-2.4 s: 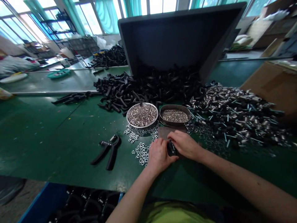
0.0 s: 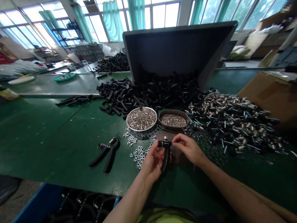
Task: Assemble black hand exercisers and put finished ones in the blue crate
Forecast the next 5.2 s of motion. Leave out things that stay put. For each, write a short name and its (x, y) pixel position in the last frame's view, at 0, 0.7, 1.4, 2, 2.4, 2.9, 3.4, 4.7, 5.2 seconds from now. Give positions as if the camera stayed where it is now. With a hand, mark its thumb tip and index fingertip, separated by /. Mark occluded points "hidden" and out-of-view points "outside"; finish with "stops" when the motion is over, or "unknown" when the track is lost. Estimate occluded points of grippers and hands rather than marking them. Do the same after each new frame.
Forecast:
black exerciser handle with spring: (166, 154) (169, 143) (170, 152) (170, 152) (170, 152) (181, 155) (181, 155) (190, 170) (191, 167)
wooden-handled hammer: (225, 169) (204, 151) (228, 177) (209, 160) (211, 163) (219, 163) stops
left hand: (158, 140)/(166, 144) (172, 147)/(170, 139) (174, 162)/(168, 148) (175, 162)/(168, 148) (175, 163)/(168, 149) (184, 165)/(177, 150) (126, 103)/(122, 102) (191, 180)/(179, 157) (194, 185)/(181, 158)
right hand: (173, 143)/(172, 143) (174, 144)/(173, 145) (214, 172)/(217, 169) (194, 153)/(185, 148) (197, 154)/(191, 148) (182, 155)/(177, 146) (179, 153)/(176, 154) (186, 164)/(182, 165) (186, 163)/(183, 166)

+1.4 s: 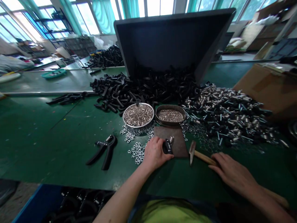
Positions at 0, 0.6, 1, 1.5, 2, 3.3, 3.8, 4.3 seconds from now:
black exerciser handle with spring: (168, 147) (167, 147) (168, 146) (179, 149) (178, 149) (187, 163) (188, 160) (189, 164)
wooden-handled hammer: (223, 168) (206, 153) (208, 155) (215, 155) stops
left hand: (172, 156)/(166, 143) (172, 156)/(166, 143) (172, 157)/(166, 143) (182, 158)/(175, 144) (121, 99)/(118, 98) (188, 173)/(176, 151) (191, 178)/(179, 152) (190, 175)/(178, 151)
right hand: (210, 164)/(213, 161) (191, 146)/(182, 142) (194, 148)/(188, 142) (179, 149)/(175, 141) (176, 147)/(174, 148) (183, 158)/(179, 158) (183, 156)/(180, 160) (184, 159)/(181, 162)

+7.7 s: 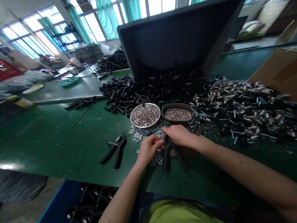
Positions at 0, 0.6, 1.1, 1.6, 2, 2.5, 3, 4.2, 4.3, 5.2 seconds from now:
black exerciser handle with spring: (181, 157) (181, 156) (180, 156) (180, 157) (178, 150) (169, 150) (170, 150) (170, 150) (170, 150) (171, 147)
black hooked exerciser handle: (167, 154) (169, 142) (167, 143) (165, 145) (166, 141) (184, 151) stops
wooden-handled hammer: (200, 132) (239, 151) (225, 158) (216, 165) (241, 169) (220, 151) stops
left hand: (164, 141)/(162, 144) (174, 145)/(172, 145) (173, 148)/(169, 143) (169, 150)/(165, 150) (169, 148)/(172, 142) (191, 165)/(184, 150) (175, 117)/(174, 116) (175, 113)/(176, 113) (176, 113)/(177, 113) (178, 144)/(178, 144)
right hand: (169, 136)/(166, 133) (215, 143)/(215, 142) (204, 144)/(198, 141) (194, 155)/(186, 146) (220, 159)/(215, 148) (188, 116)/(189, 118) (183, 114)/(184, 114) (181, 113)/(180, 113) (181, 115)/(179, 115) (181, 125)/(180, 124)

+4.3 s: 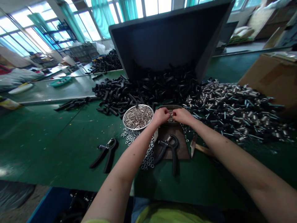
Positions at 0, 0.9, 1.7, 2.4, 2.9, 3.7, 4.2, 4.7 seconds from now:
black exerciser handle with spring: (162, 152) (163, 149) (161, 154) (162, 146) (162, 145) (163, 145) (116, 144) (110, 148)
black hooked exerciser handle: (175, 155) (175, 155) (176, 155) (176, 156) (175, 155) (175, 155) (130, 146) hidden
wooden-handled hammer: (211, 154) (211, 154) (211, 154) (237, 162) (212, 149) (210, 162) hidden hidden
left hand: (168, 114)/(169, 115) (170, 146)/(169, 146) (169, 146)/(168, 145) (164, 155)/(170, 144) (164, 154)/(170, 144) (163, 154)/(162, 151) (122, 146)/(121, 146) (128, 116)/(127, 114)
right hand: (173, 117)/(172, 116) (172, 126)/(172, 126) (171, 137)/(170, 136) (212, 152)/(213, 151) (193, 138)/(185, 128) (191, 152)/(182, 141) unknown

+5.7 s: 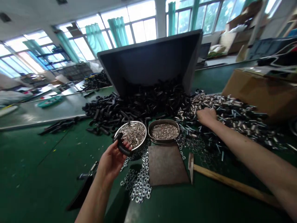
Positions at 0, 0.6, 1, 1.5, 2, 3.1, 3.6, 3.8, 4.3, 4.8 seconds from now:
black exerciser handle: (123, 146) (142, 161) (141, 160) (143, 180) (153, 188) (163, 195) (163, 192) (167, 193) (165, 189) (156, 189)
steel coil spring: hidden (184, 148) (181, 171) (170, 182) (170, 174) (168, 178) (165, 168) (169, 169) (171, 173) (152, 166)
left hand: (120, 141)/(124, 139) (139, 161)/(144, 159) (135, 161)/(141, 156) (159, 182)/(157, 174) (166, 185)/(164, 185) (173, 191)/(169, 194) (160, 170)/(172, 180) (164, 172)/(174, 185) (169, 180)/(173, 188) (154, 166)/(160, 175)
right hand: (196, 114)/(198, 115) (184, 151)/(183, 146) (177, 174)/(175, 168) (166, 187)/(166, 179) (166, 178)/(165, 170) (183, 149)/(183, 149) (174, 163)/(175, 165) (168, 177)/(167, 177) (184, 142)/(178, 142) (192, 137)/(187, 139)

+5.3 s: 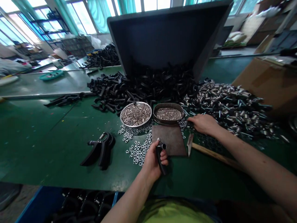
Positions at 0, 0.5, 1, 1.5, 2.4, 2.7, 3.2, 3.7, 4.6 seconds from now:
black exerciser handle: (160, 157) (160, 157) (162, 156) (157, 153) (156, 143) (163, 146) (164, 145) (163, 145) (166, 146)
steel coil spring: (158, 141) (159, 139) (159, 138) (153, 137) (159, 134) (166, 138) (167, 137) stops
adjusting screw with black knob: hidden (192, 123) (172, 145) (165, 145) (161, 145) (165, 149) stops
left hand: (159, 140)/(162, 149) (158, 139)/(163, 147) (160, 140)/(164, 147) (157, 140)/(158, 144) (167, 147)/(155, 139) (170, 153)/(162, 141) (169, 154)/(162, 141) (169, 153)/(162, 141) (167, 152)/(166, 138)
right hand: (194, 123)/(189, 122) (194, 122)/(191, 123) (177, 146)/(171, 142) (165, 144)/(164, 145) (156, 126)/(157, 129) (143, 117)/(143, 119) (159, 128)/(157, 131) (164, 140)/(159, 140) (172, 114)/(171, 115)

